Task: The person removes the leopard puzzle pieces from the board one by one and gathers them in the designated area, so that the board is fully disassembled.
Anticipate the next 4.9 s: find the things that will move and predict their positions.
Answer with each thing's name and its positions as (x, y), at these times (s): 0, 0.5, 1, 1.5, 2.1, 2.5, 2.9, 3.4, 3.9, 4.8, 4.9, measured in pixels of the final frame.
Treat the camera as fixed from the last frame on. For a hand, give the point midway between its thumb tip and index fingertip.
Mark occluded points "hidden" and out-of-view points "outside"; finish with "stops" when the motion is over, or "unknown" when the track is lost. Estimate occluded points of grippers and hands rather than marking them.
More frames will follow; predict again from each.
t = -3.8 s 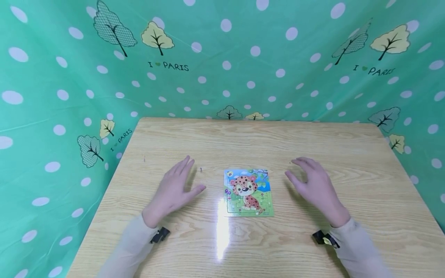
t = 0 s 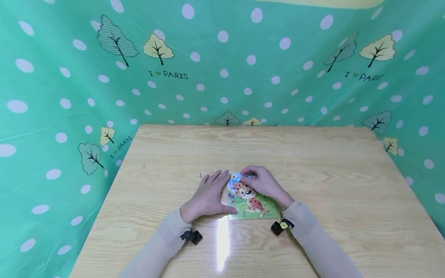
puzzle piece with sky and leopard ear: (238, 180) (241, 178) (250, 174) (263, 170) (280, 164) (288, 162) (296, 160) stops
right hand: (238, 178) (243, 174) (253, 170) (266, 165) (284, 159) (293, 155) (300, 154) (300, 152) (300, 152) (297, 153) (294, 154)

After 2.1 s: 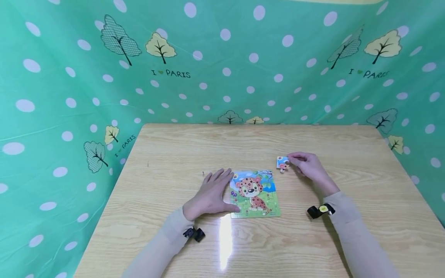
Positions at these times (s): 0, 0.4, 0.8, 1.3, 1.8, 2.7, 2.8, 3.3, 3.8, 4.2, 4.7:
puzzle piece with sky and leopard ear: (283, 163) (291, 160) (299, 158) stops
right hand: (287, 158) (296, 154) (303, 152) (303, 151) (303, 151) (300, 152) (297, 153) (284, 160) (268, 169) (255, 177) (247, 181)

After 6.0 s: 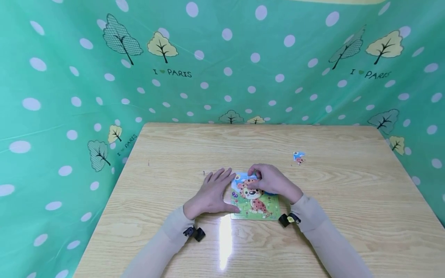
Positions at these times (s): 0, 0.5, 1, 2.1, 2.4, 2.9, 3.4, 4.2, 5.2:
puzzle piece with spotted leopard forehead: (250, 181) (251, 180) (251, 181) (250, 183) (251, 183) (251, 182) (265, 174) (288, 167) (311, 159)
right hand: (246, 183) (247, 180) (251, 176) (252, 178) (252, 178) (253, 177) (266, 170) (289, 161) (314, 151)

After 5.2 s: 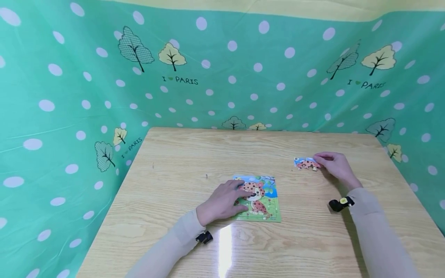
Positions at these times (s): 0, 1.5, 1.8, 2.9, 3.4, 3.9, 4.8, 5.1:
right hand: (313, 156) (302, 163) (289, 170) (257, 187) (258, 185) (258, 182) (261, 182) (261, 187)

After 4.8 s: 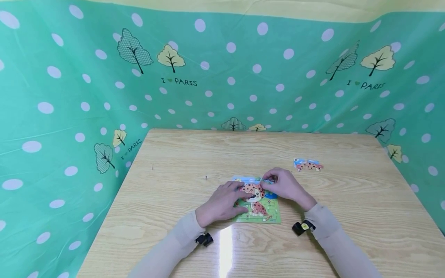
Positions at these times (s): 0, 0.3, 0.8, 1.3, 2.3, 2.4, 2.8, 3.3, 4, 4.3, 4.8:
blue puzzle piece with green leaves: (268, 184) (268, 185) (268, 186) (265, 184) (270, 184) (271, 183) (271, 182) (280, 174) (298, 170) (308, 164) (322, 161)
right hand: (260, 184) (261, 188) (263, 188) (265, 183) (272, 179) (273, 178) (275, 179) (284, 172) (302, 166) (312, 161) (326, 156)

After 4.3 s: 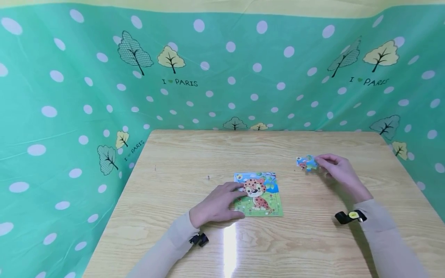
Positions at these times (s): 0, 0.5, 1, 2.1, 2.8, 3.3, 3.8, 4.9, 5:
blue puzzle piece with green leaves: (311, 163) (325, 160) (335, 163) stops
right hand: (314, 159) (329, 154) (338, 156) (339, 159) (337, 156) (325, 160) (308, 166) (275, 178) (272, 181)

